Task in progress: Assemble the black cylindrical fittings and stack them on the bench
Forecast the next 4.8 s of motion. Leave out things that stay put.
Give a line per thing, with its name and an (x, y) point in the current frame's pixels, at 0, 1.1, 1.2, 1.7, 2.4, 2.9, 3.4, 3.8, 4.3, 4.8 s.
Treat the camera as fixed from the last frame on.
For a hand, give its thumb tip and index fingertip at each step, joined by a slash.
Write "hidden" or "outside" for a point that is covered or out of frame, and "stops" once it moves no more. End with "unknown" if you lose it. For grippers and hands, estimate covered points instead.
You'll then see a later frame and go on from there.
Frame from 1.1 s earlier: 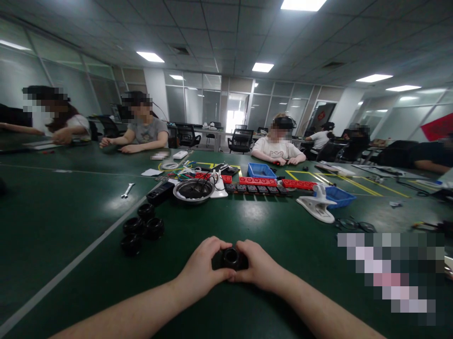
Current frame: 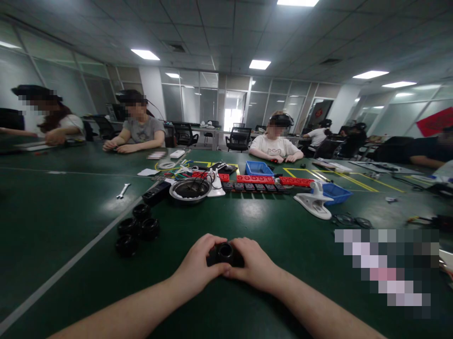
right hand: (224, 274)/(229, 255) (233, 277)/(229, 258) (233, 277)/(231, 260) (225, 281)/(229, 253) (221, 275)/(231, 256) (228, 277)/(232, 259) (228, 283)/(227, 256) (224, 280)/(233, 259) (232, 278)/(229, 259) (222, 275)/(230, 255)

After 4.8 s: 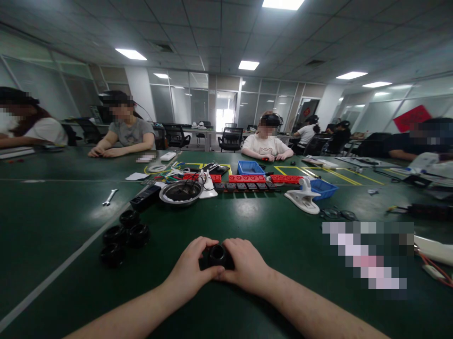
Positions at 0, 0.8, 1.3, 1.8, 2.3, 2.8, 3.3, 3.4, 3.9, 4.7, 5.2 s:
right hand: (214, 277)/(222, 256) (212, 280)/(221, 256) (222, 279)/(224, 260) (220, 277)/(219, 258) (218, 269)/(225, 259) (222, 271)/(223, 260) (217, 274)/(226, 259) (223, 273)/(222, 256) (219, 272)/(226, 260) (215, 272)/(227, 259) (227, 280)/(225, 261)

